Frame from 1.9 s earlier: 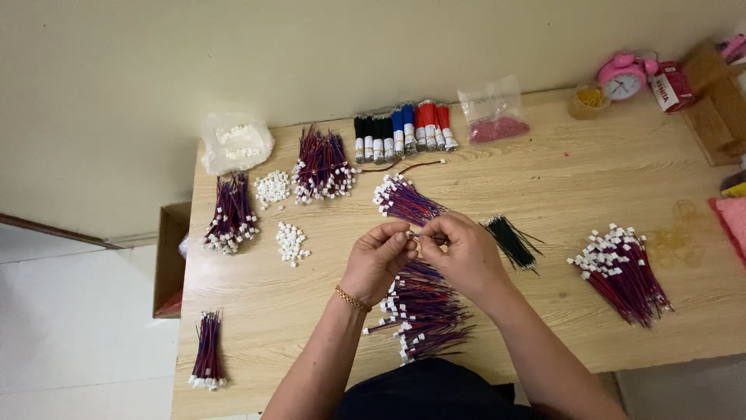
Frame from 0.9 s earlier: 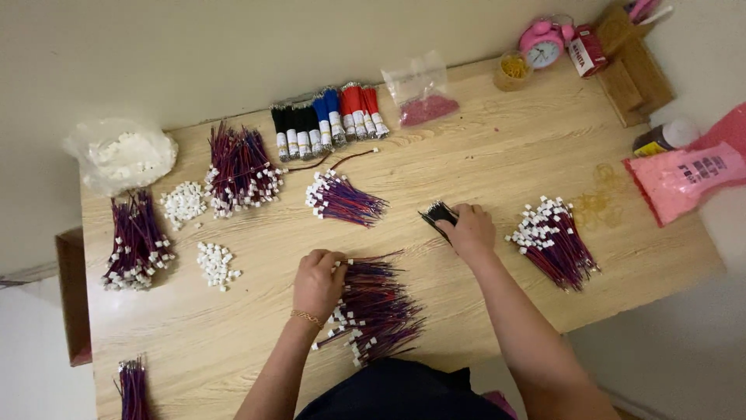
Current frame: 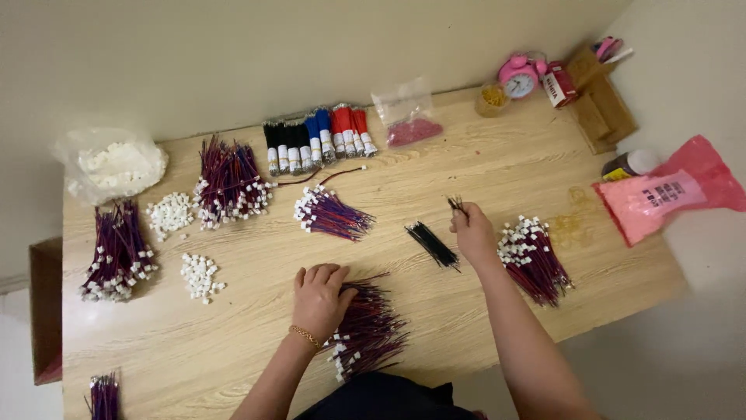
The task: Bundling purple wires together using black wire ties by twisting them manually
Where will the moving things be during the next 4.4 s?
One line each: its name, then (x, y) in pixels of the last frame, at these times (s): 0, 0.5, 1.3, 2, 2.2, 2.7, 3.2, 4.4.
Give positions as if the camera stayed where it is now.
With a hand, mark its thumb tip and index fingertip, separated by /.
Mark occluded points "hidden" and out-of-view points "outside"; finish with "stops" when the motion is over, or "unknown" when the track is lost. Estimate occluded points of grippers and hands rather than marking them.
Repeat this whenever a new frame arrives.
bunch of black wires: (459, 210) (387, 267) (390, 246) (344, 236) (335, 257) (311, 292) (318, 296) (352, 247)
purple wire with white connector: hidden hidden (313, 223) (282, 245) (273, 283) (242, 340) (262, 341) (326, 273)
left hand: (354, 293)/(348, 271) (368, 257)/(362, 229) (306, 225)/(303, 219) (287, 240)/(289, 232) (295, 262)/(296, 253) (273, 293)/(276, 273) (284, 293)/(289, 279) (314, 274)/(316, 266)
right hand: (458, 213)/(456, 211) (387, 273)/(379, 267) (382, 247)/(389, 261) (324, 243)/(326, 237) (311, 263)/(312, 258) (288, 300)/(291, 292) (292, 307)/(304, 298) (350, 261)/(347, 262)

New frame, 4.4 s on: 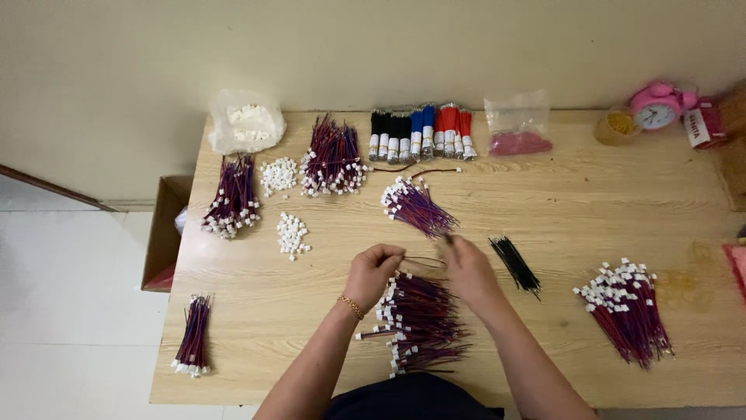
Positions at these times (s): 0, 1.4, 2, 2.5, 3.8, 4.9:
bunch of black wires: (449, 241) (472, 218) (449, 254) (450, 258) (449, 268) (492, 239)
purple wire with white connector: (420, 259) (434, 267) hidden hidden hidden hidden
purple wire with white connector: hidden (421, 199) (422, 246) (421, 251) (421, 258) (417, 272)
left hand: (400, 258)/(403, 252) (415, 194)/(417, 192) (413, 247)/(418, 244) (409, 252)/(416, 251) (412, 263)/(413, 241) (394, 282)/(396, 272)
right hand: (445, 254)/(439, 255) (466, 223)/(461, 228) (424, 254)/(425, 254) (426, 256)/(426, 265) (434, 271)/(440, 263) (487, 244)/(475, 245)

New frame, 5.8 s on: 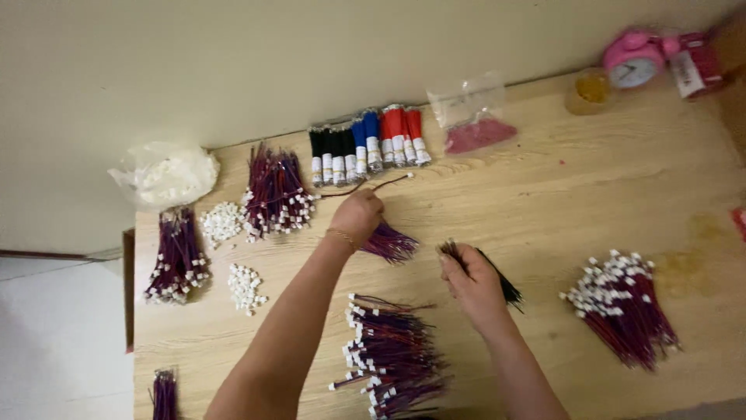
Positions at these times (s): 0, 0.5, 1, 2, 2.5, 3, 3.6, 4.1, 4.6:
bunch of black wires: (455, 255) (433, 291) (375, 349) (368, 365) (375, 356) (377, 357) (375, 356) (375, 344) (374, 355)
purple wire with white connector: (382, 219) (377, 218) (368, 305) (366, 311) stops
left hand: (380, 212)/(377, 214) (355, 235)/(361, 231) (340, 339)/(345, 325) (340, 339)/(347, 332) (343, 340)/(349, 335) (340, 333)/(354, 326) (338, 336)/(355, 328) (343, 327)/(355, 317) (347, 330)/(357, 323)
right hand: (444, 255)/(440, 260) (419, 291)/(417, 299) (351, 354)/(354, 344) (340, 365)/(340, 356) (345, 357)/(349, 351) (350, 367)/(358, 360) (354, 367)/(365, 366) (356, 352)/(369, 344) (341, 366)/(356, 353)

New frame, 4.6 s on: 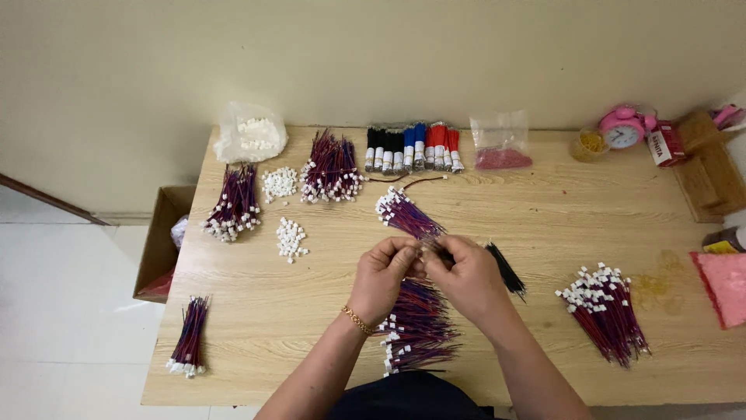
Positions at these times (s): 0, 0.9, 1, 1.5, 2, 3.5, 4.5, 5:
bunch of black wires: (443, 254) (490, 221) (485, 224) (470, 223) (453, 228) (433, 252) (450, 246) (444, 252)
purple wire with white connector: (420, 252) (413, 268) (413, 268) (413, 268) (413, 268) hidden hidden hidden
purple wire with white connector: hidden hidden (413, 209) (415, 209) (413, 221) (414, 250) stops
left hand: (412, 249)/(420, 246) (397, 226)/(399, 221) (405, 204)/(405, 199) (407, 206)/(407, 202) (398, 219)/(401, 213) (408, 251)/(412, 242) (407, 245)/(411, 236) (410, 249)/(415, 240)
right hand: (418, 257)/(425, 257) (483, 223)/(480, 219) (478, 224)/(476, 226) (456, 224)/(456, 225) (433, 229)/(435, 229) (420, 256)/(427, 251) (428, 245)/(425, 246) (422, 252)/(429, 254)

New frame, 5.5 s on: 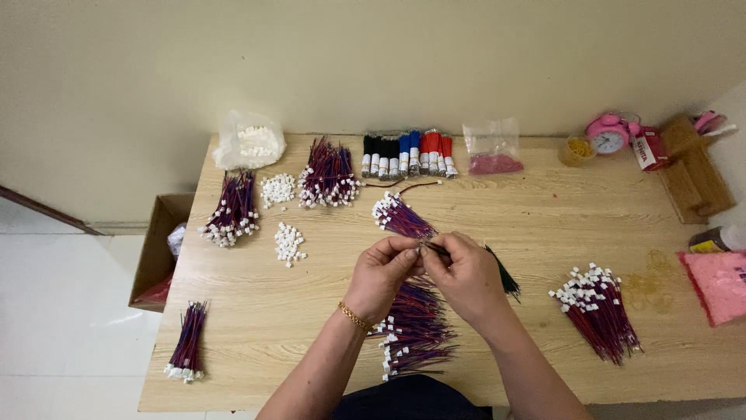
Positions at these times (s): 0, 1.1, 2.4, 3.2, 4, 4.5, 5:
bunch of black wires: (439, 251) (467, 236) (443, 243) (440, 253) (436, 247) (450, 241) (450, 238)
purple wire with white connector: hidden (417, 206) (410, 245) (410, 251) (418, 244) (409, 262) (412, 258)
left hand: (414, 252)/(418, 244) (407, 205)/(407, 209) (410, 243)/(411, 241) (401, 243)/(410, 240) (411, 246)/(417, 246) (388, 265)/(387, 262) (387, 239)/(383, 234)
right hand: (424, 250)/(430, 249) (460, 235)/(457, 241) (420, 244)/(418, 239) (422, 251)/(425, 253) (421, 249)/(427, 248) (443, 235)/(437, 243) (440, 237)/(440, 243)

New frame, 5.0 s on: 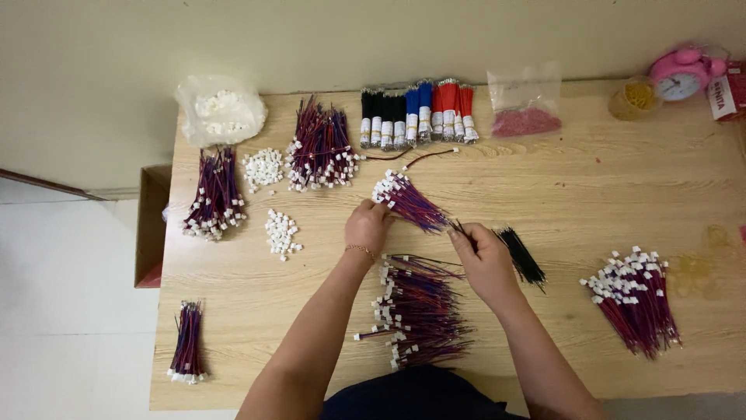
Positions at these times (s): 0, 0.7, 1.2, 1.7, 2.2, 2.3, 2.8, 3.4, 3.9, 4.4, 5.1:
bunch of black wires: (466, 237) (448, 264) (453, 291) (452, 292) (446, 287) (447, 289) (449, 290) (454, 286) (451, 284) (435, 282) (460, 246)
purple wire with white connector: (403, 215) (417, 252) (417, 281) (414, 278) (415, 276) (416, 278) (417, 278) (421, 279) (419, 277) (418, 274) (419, 265)
left hand: (393, 220)/(388, 215) (407, 254)/(407, 244) (406, 275)/(410, 264) (403, 273)/(409, 262) (405, 272)/(411, 261) (405, 273)/(411, 261) (404, 274)/(412, 262) (411, 276)/(415, 265) (410, 273)/(415, 263) (412, 273)/(418, 267) (381, 214)/(383, 211)
right hand: (454, 237)/(453, 242) (425, 263)/(423, 257) (423, 292)/(427, 288) (426, 293)/(430, 291) (429, 284)/(433, 283) (428, 287)/(430, 285) (426, 291)/(429, 288) (433, 284)/(438, 283) (429, 285)/(432, 284) (418, 286)/(426, 279) (449, 246)/(448, 247)

